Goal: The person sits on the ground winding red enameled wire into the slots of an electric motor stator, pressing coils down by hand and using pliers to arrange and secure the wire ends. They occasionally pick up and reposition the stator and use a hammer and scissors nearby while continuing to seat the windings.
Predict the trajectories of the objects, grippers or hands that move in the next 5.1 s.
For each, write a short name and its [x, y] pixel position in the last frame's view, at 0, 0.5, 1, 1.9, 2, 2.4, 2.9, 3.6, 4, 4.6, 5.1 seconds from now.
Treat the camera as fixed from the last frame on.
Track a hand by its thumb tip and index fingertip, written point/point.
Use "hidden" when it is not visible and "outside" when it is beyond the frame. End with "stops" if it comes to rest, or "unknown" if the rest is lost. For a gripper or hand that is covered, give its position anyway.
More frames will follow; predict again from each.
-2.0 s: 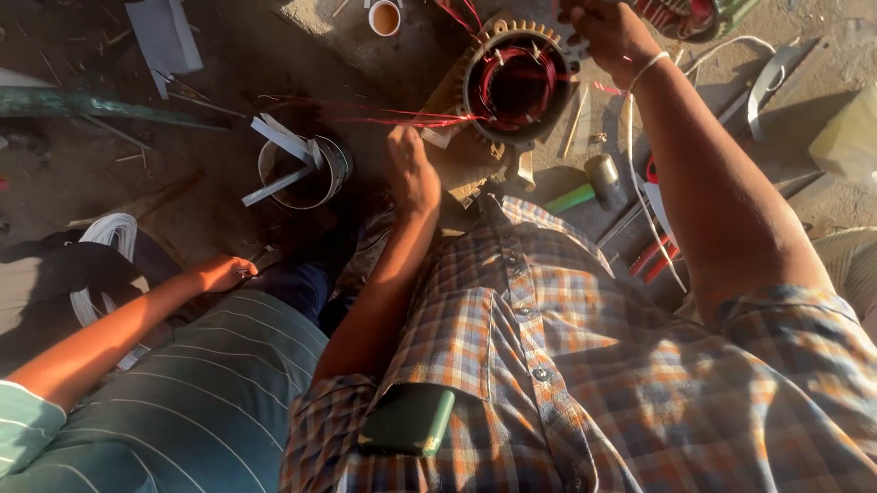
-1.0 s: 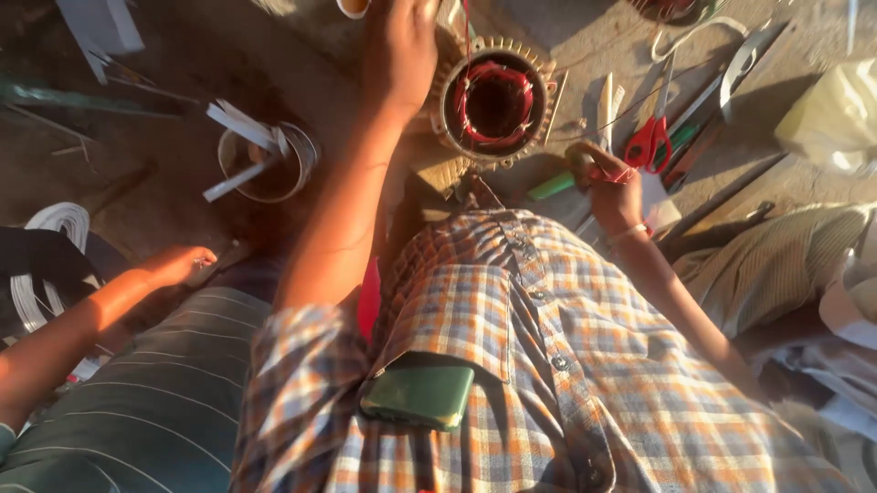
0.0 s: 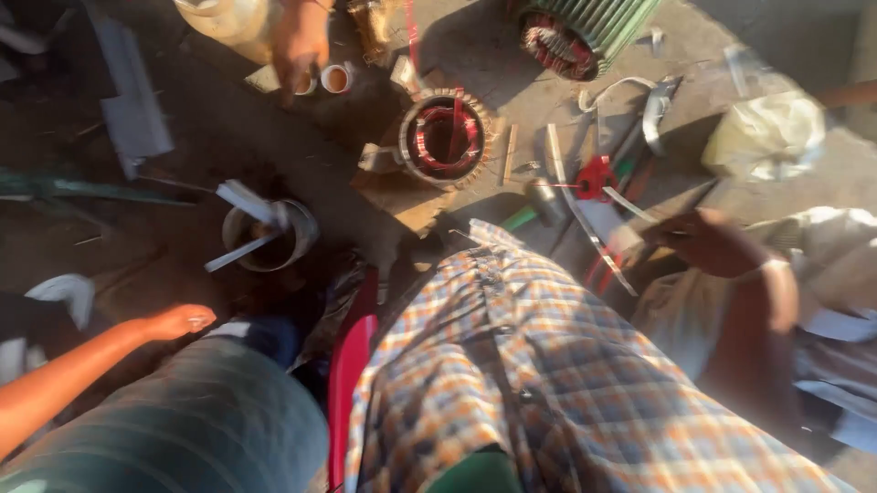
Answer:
white insulation sleeve: [630, 205] [660, 185] [640, 113] [750, 256] [715, 227] [615, 145] [623, 160] [637, 185] [718, 117] [438, 206] [455, 175]
left hand: [232, 323]/[250, 315] [224, 311]/[238, 308] [276, 193]/[249, 142] [353, 218]/[347, 171] [270, 203]/[296, 152] [268, 190]/[290, 161] [413, 137]/[424, 123] [337, 71]/[357, 97] [304, 158]/[326, 157] [429, 199]/[433, 190] [420, 177]/[418, 172]
right hand: [672, 241]/[654, 228] [703, 230]/[675, 226] [632, 179]/[619, 155] [778, 163]/[765, 152] [756, 143]/[744, 134] [622, 156]/[608, 146] [632, 172]/[615, 163] [639, 199]/[625, 187] [710, 178]/[716, 155] [490, 214]/[481, 205] [499, 161]/[489, 163]

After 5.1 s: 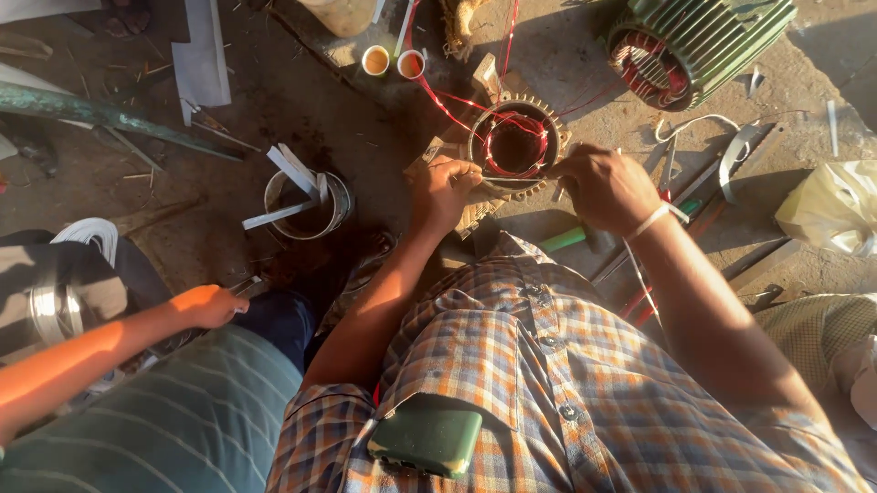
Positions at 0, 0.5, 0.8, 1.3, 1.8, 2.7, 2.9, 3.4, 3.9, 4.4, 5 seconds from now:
red-handled scissors: [666, 189] [666, 189] [666, 189] [666, 189] [666, 189] [666, 189] [666, 189] [637, 193] [685, 264] [584, 278] [604, 283]
white insulation sleeve: [514, 181] [532, 170] [531, 175] [565, 192] [609, 213] [611, 266] [616, 263] [599, 241] [605, 238] [613, 245] [624, 252]
left hand: [476, 176]/[475, 171] [483, 171]/[481, 166] [475, 170]/[476, 160] [471, 201]/[471, 188] [589, 238]/[602, 204] [596, 270]/[593, 271] [583, 264]/[585, 262] [545, 250]/[547, 251] [570, 247]/[567, 248] [586, 241]/[586, 238] [608, 244]/[611, 243]
right hand: [561, 175]/[551, 175] [567, 123]/[564, 122] [553, 126]/[559, 121] [581, 180]/[572, 176] [597, 254]/[597, 245] [611, 283]/[610, 278] [686, 271]/[694, 257] [626, 208]/[643, 210] [673, 274]/[669, 264] [586, 303]/[571, 294] [608, 306]/[587, 293]

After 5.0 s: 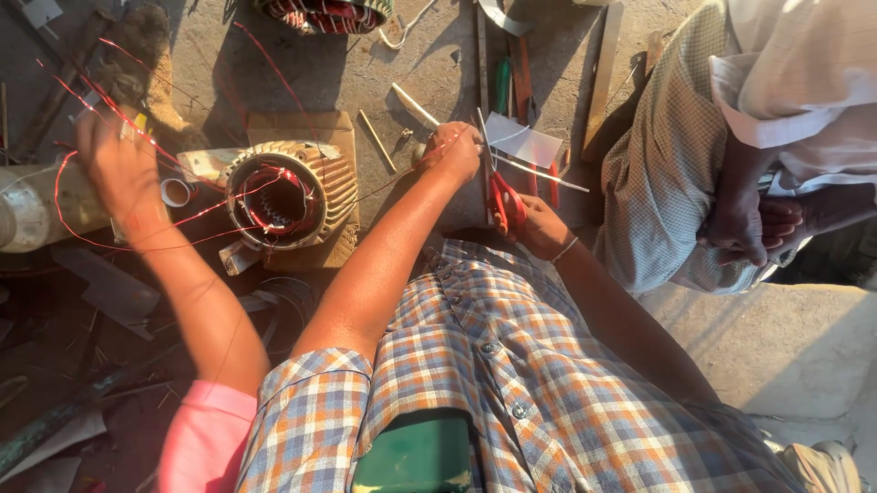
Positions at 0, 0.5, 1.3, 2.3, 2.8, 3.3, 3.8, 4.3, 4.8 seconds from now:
red-handled scissors: [497, 185] [538, 206] [564, 181] hidden hidden hidden hidden hidden hidden
white insulation sleeve: [496, 140] [489, 129] [476, 131] [358, 151] [291, 162] [181, 229] [173, 269] [144, 279] [140, 269]
left hand: [477, 146]/[480, 142] [479, 109]/[481, 110] [491, 155]/[494, 158] [332, 259]/[332, 247] [311, 184]/[297, 172] [218, 248]/[214, 240] [196, 281]/[195, 272] [179, 274]/[177, 262] [178, 271]/[180, 252]
right hand: [514, 201]/[494, 203] [566, 222]/[522, 225] [579, 199]/[538, 201] [307, 212]/[298, 202] [268, 157]/[265, 162] [274, 208]/[251, 209] [243, 249]/[240, 247] [225, 250]/[233, 244] [213, 270]/[217, 258]

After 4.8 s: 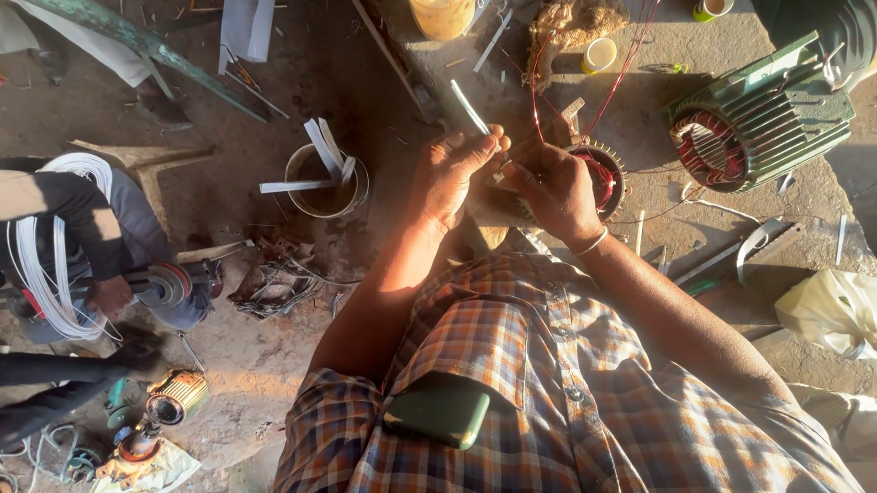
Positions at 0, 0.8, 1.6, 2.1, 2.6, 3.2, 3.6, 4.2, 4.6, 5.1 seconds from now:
white insulation sleeve: [471, 110] [525, 151] [512, 175] [507, 164] outside hidden hidden hidden hidden [723, 229]
short white insulation sleeve: hidden [529, 158] [541, 213] [548, 244] stops
left hand: [489, 141]/[496, 133] [533, 179]/[532, 172] [495, 173]/[506, 169] [497, 160]/[504, 154] outside/[526, 5] [633, 257]/[654, 271] [733, 231]/[726, 238] [753, 218]/[732, 224] [760, 212]/[731, 217] [750, 215]/[732, 221]
right hand: [508, 170]/[511, 165] [538, 194]/[544, 183] [550, 220]/[556, 201] [558, 235]/[564, 228] [631, 232]/[640, 223] [652, 226]/[651, 229] [677, 241]/[680, 239] [691, 233]/[692, 231] stops

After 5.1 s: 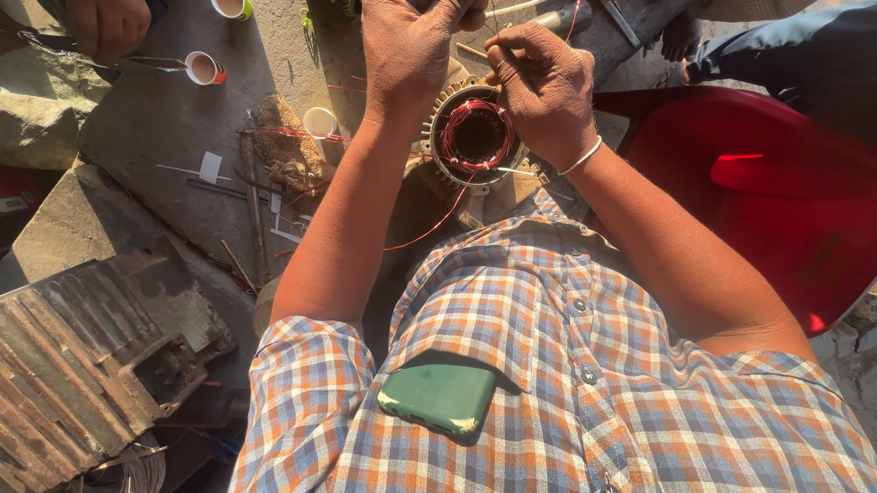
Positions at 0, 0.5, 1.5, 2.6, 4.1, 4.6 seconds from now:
white insulation sleeve: [491, 14] outside [504, 19] [466, 66] [374, 244] [454, 192]
left hand: outside/[477, 1] outside [506, 50]/[490, 48] [472, 94]/[467, 83] [390, 266]/[385, 262] [511, 208]/[498, 180]
right hand: [491, 51]/[488, 47] [500, 64]/[485, 52] [481, 77]/[473, 70] [488, 48]/[481, 40] outside outside

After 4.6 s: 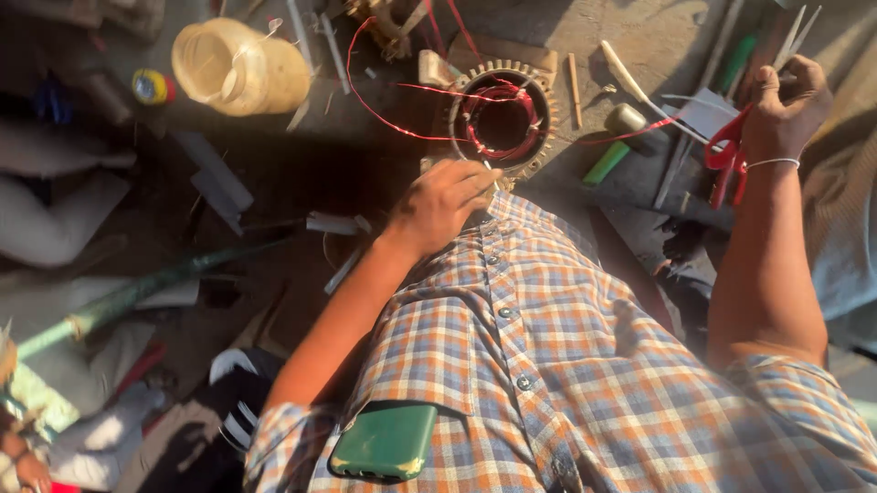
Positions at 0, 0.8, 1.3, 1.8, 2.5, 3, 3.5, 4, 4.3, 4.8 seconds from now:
red-handled scissors: [751, 110] [596, 355] [426, 453] outside [595, 266] [567, 228] [559, 221] [549, 217] [550, 216] [548, 230]
left hand: [479, 202]/[495, 174] [507, 157]/[526, 159] unknown
right hand: [767, 66]/[770, 59] [601, 338]/[600, 324] [464, 460]/[473, 486] outside [564, 237]/[571, 225] [515, 211]/[532, 201] [496, 200]/[515, 200] [500, 203]/[522, 199] [495, 203]/[517, 202] [489, 221]/[517, 228]

